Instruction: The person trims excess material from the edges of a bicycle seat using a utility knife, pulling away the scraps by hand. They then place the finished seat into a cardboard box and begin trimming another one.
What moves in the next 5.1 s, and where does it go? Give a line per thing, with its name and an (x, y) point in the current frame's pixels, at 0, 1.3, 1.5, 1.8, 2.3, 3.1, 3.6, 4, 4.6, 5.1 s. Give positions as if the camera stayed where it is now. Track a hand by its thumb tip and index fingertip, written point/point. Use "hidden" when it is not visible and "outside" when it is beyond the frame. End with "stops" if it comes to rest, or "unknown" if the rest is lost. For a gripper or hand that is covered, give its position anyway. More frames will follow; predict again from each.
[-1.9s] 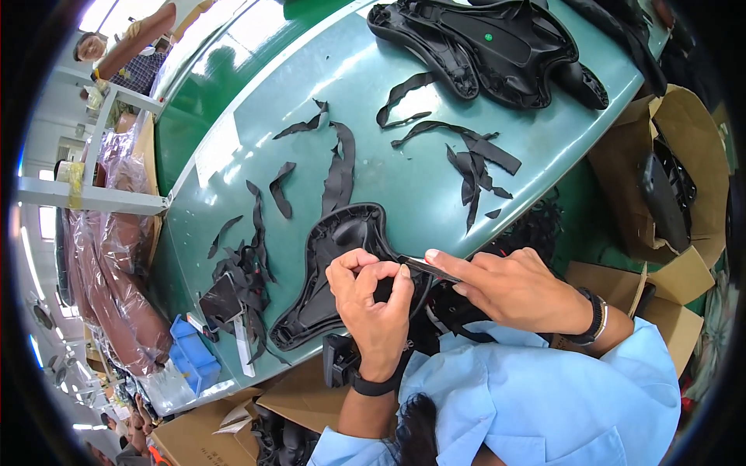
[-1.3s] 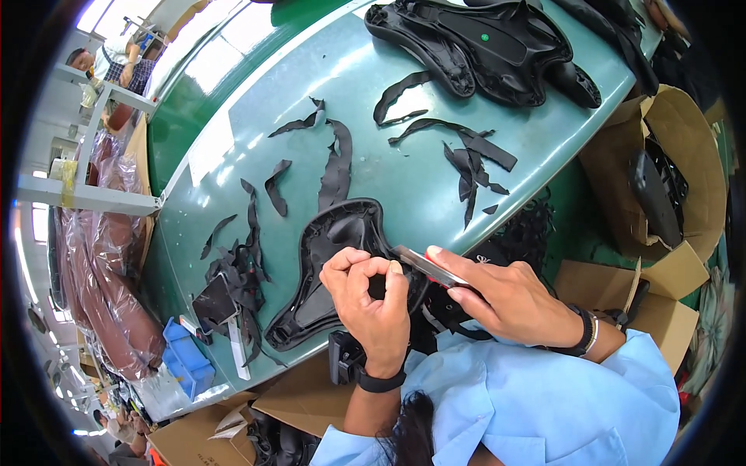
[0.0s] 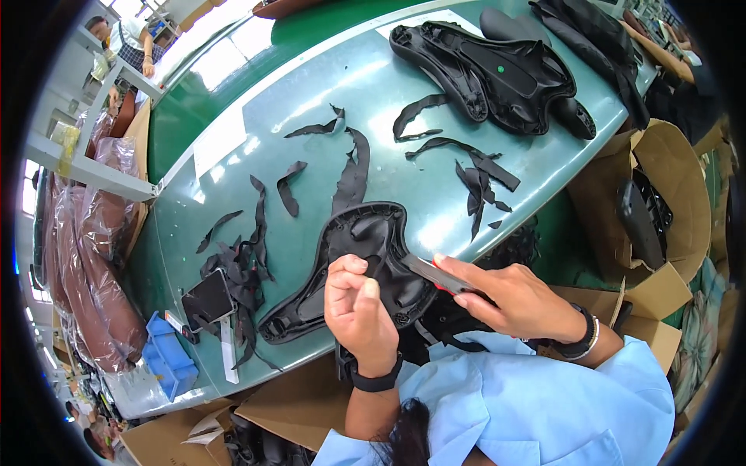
red utility knife: (441, 277) (538, 190) (555, 229) (557, 246) (565, 114) (477, 131) (212, 236) (251, 172) (228, 220) (352, 248)
wide black bicycle seat: (356, 266) (349, 261) (430, 201) (681, 361) hidden hidden hidden hidden hidden hidden
black smartphone with bead strap: (209, 299) (209, 299) (209, 299) (209, 299) (209, 299) (211, 298) (222, 287) (240, 268) (229, 279) (185, 274)
pile of black trimmings: (241, 270) (241, 270) (241, 270) (241, 270) (241, 270) (241, 270) (261, 255) (278, 222) (330, 253) (350, 284)
small bunch of black strips: (480, 181) (480, 181) (480, 181) (480, 181) (500, 199) hidden hidden hidden hidden hidden
left hand: (376, 283)/(369, 285) (336, 329)/(289, 278) (407, 286)/(370, 243) (590, 273)/(601, 206) (496, 243)/(499, 201) (237, 302)/(214, 293) (274, 344)/(272, 339) (193, 289)/(192, 286) (225, 316)/(204, 273) (228, 273)/(195, 251)
right hand: (463, 296)/(442, 248) (523, 225)/(532, 183) (539, 244)/(546, 225) (545, 257)/(554, 229) (553, 140)/(551, 110) (474, 167)/(467, 130) (239, 241)/(223, 227) (270, 191)/(261, 170) (244, 227)/(232, 214) (373, 259)/(361, 248)

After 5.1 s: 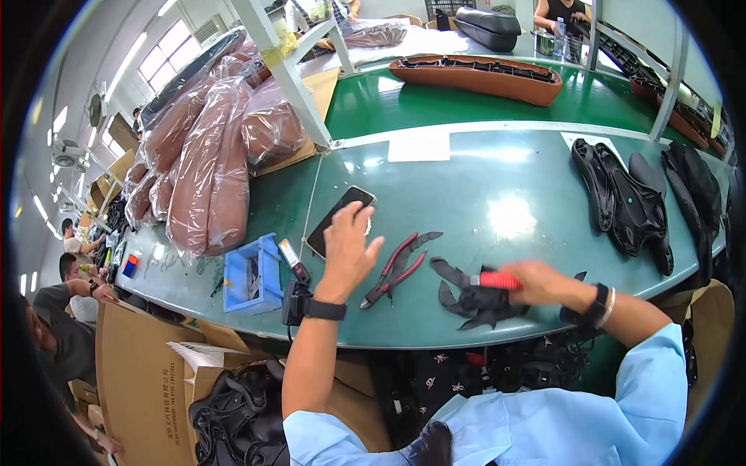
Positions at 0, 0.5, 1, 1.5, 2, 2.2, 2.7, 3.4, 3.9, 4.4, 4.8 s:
red utility knife: (495, 280) (596, 211) (584, 218) (569, 324) (554, 345) (554, 352) (550, 348) (558, 345) (528, 362) (541, 303) (559, 290)
long black bicycle seat: (593, 186) (593, 186) (588, 185) (509, 303) (503, 295) (502, 292) (498, 293) (515, 300) (514, 297) (511, 295) (482, 305)
thin black strip: hidden hidden hidden hidden hidden hidden hidden (537, 300) (532, 285) (514, 262) (514, 262)
left hand: (382, 244)/(368, 210) (493, 398)/(508, 378) (516, 306)/(515, 294) (471, 288)/(461, 271) (496, 337)/(500, 328) (501, 333)/(500, 327) (503, 328)/(499, 322) (532, 301)/(528, 298) (540, 267)/(536, 270) (480, 275)/(472, 260) (480, 281)/(466, 268)
right hand: (506, 295)/(501, 283) (588, 227)/(595, 209) (580, 239)/(591, 224) (557, 346)/(561, 324) (563, 362)/(556, 332) (562, 366)/(544, 342) (568, 367)/(539, 344) (563, 349)/(564, 318) (526, 367)/(537, 329) (531, 322)/(537, 305) (559, 306)/(563, 270)

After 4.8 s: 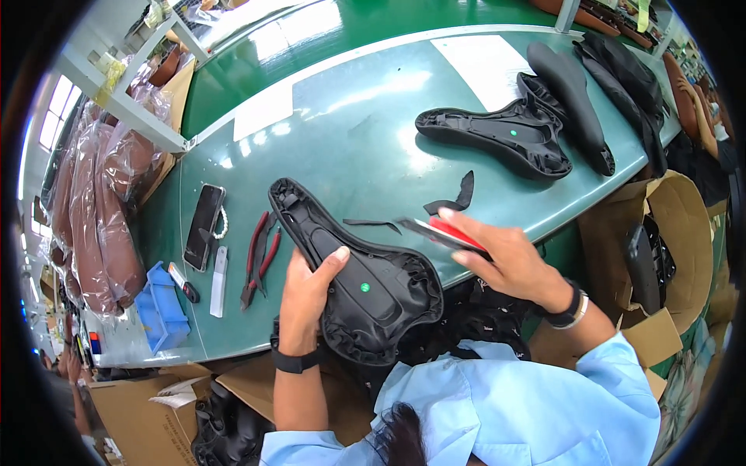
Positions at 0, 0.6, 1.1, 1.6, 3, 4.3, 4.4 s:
red utility knife: (449, 236) (457, 279) (395, 244) (397, 217) (478, 287) (475, 266) (465, 271)
long black bicycle seat: (356, 277) (360, 279) (362, 299) (401, 295) (383, 290) (356, 301) (356, 305)
tapered black strip: hidden hidden hidden (404, 258) (362, 270) (428, 211) (428, 211)
left hand: (343, 250)/(333, 235) (344, 249)/(336, 238) (345, 277)/(322, 257) (409, 267)/(396, 264) (348, 250)/(344, 278) (346, 291)/(333, 267) (344, 296)/(330, 278)
right hand: (457, 255)/(447, 210) (479, 303)/(452, 268) (419, 277)/(406, 218) (414, 245)/(410, 195) (502, 315)/(484, 275) (482, 282)/(472, 242) (477, 289)/(465, 254)

